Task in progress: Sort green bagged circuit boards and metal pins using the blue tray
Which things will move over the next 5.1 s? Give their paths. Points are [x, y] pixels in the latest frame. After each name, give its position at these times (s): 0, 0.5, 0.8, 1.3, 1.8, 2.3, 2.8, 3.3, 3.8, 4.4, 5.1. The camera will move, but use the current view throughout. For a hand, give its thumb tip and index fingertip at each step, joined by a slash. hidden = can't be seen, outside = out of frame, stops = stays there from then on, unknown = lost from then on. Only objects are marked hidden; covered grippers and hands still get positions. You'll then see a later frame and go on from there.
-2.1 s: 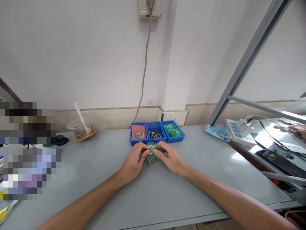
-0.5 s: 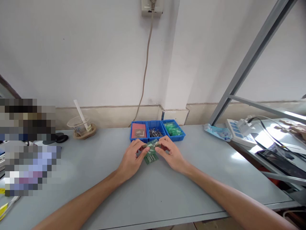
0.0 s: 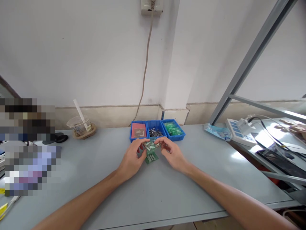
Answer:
small green bag of parts: [151, 146] [152, 148] [152, 149] [152, 149] [152, 147] [151, 151] [170, 133] [180, 128] [181, 131] hidden hidden
left hand: [146, 149]/[149, 142] [150, 149]/[149, 153] [150, 150]/[148, 152] [151, 151]/[148, 155] [149, 148]/[144, 155] [148, 149]/[143, 157] [152, 154]/[153, 153] [153, 161]/[154, 153] stops
right hand: [161, 148]/[156, 145] [155, 151]/[154, 152] [154, 152]/[154, 153] [154, 153]/[157, 156] [158, 147]/[159, 144] [157, 155]/[154, 151] [173, 133]/[169, 130] [184, 126]/[179, 126] [180, 130]/[176, 131] [178, 132]/[175, 133] [173, 134]/[174, 137]

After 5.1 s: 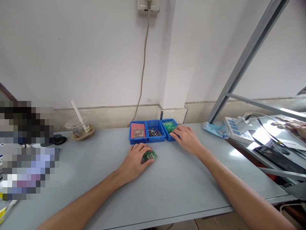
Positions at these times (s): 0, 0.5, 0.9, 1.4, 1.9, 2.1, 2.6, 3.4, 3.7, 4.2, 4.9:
small green bag of parts: [149, 156] [149, 151] [150, 149] [151, 147] [151, 147] [151, 147] [150, 148] [150, 151] [152, 148] [163, 143] hidden
left hand: [152, 159]/[153, 152] [145, 146]/[148, 149] [150, 151]/[149, 153] [149, 149]/[148, 151] [149, 150]/[148, 145] [146, 151]/[149, 142] [148, 148]/[146, 155] [146, 151]/[151, 148] [150, 151]/[143, 160] [149, 152]/[150, 152] [148, 151]/[150, 152]
right hand: [172, 133]/[173, 137] [155, 154]/[157, 153] [154, 153]/[156, 155] [155, 149]/[156, 151] [155, 148]/[156, 144] [156, 147]/[158, 144] [156, 147]/[157, 146] [157, 144]/[160, 155] [154, 152]/[157, 147] [161, 146]/[159, 146] [182, 132]/[176, 132]

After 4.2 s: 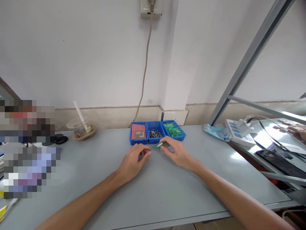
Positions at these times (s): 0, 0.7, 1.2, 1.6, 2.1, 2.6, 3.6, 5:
left hand: [149, 153]/[150, 153] [149, 152]/[150, 153] [148, 152]/[150, 152] [148, 152]/[150, 151] [148, 152]/[150, 151] [148, 153]/[150, 151] [148, 153]/[150, 151] [143, 124]/[143, 124]
right hand: [162, 147]/[159, 148] [182, 134]/[177, 134] [183, 134]/[177, 133] [185, 135]/[175, 129] [186, 136]/[178, 135] [182, 135]/[177, 134] [183, 135]/[176, 136] [167, 138]/[169, 124]

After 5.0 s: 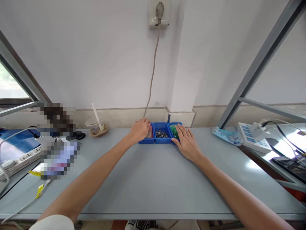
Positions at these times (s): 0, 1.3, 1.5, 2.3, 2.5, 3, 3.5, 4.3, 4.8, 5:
stack of red bags: [149, 132] [138, 127] [124, 146] [116, 153] stops
blue plastic tray: [147, 137] [147, 137] [147, 137] [147, 137] [144, 134] [139, 128] stops
blue plastic tray: [162, 133] [162, 133] [162, 133] [162, 133] [161, 136] [162, 140] [158, 135] [159, 132] [160, 130] [160, 129]
pile of metal pins: [162, 134] [162, 134] [162, 134] [162, 134] [160, 138] [162, 142] [159, 139] [158, 137] [156, 139] [155, 140]
left hand: [150, 124]/[150, 125] [139, 113]/[137, 120] [132, 129]/[127, 137] [133, 158]/[138, 136] [143, 144]/[146, 141] [153, 140]/[153, 134] [159, 151]/[149, 129] [160, 153]/[149, 136] stops
right hand: [173, 139]/[175, 126] [174, 137]/[178, 126] [173, 137]/[177, 125] [163, 148]/[162, 138] [165, 147]/[162, 143] [171, 143]/[174, 149] [166, 140]/[169, 135] [163, 140]/[167, 126] [164, 138]/[169, 125] [164, 139]/[169, 124]

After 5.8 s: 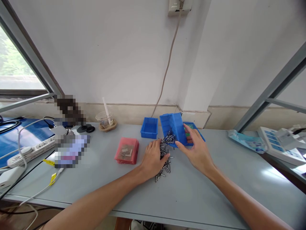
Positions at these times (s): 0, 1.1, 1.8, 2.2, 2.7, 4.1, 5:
blue plastic tray: [173, 129] [176, 127] [176, 125] [180, 122] [173, 124] [168, 130] [168, 130]
left hand: [168, 154]/[164, 140] [167, 155]/[166, 141] [169, 153]/[166, 141] [169, 152]/[166, 144] [168, 152]/[164, 146] [163, 144]/[160, 133] [178, 173]/[181, 153]
right hand: [177, 140]/[183, 124] [181, 141]/[186, 124] [183, 141]/[188, 124] [185, 132]/[191, 120] [180, 121]/[180, 125] [182, 128]/[182, 119] [194, 140]/[184, 125]

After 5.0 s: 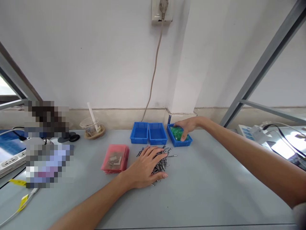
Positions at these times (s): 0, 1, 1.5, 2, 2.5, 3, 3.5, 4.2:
blue plastic tray: [179, 136] [179, 136] [179, 138] [181, 142] [180, 142] [180, 139] stops
bunch of green bags: [178, 134] [178, 134] [177, 134] [179, 139] [177, 139] [180, 126] [188, 139] [180, 172]
left hand: [168, 176]/[170, 156] [166, 173]/[169, 157] stops

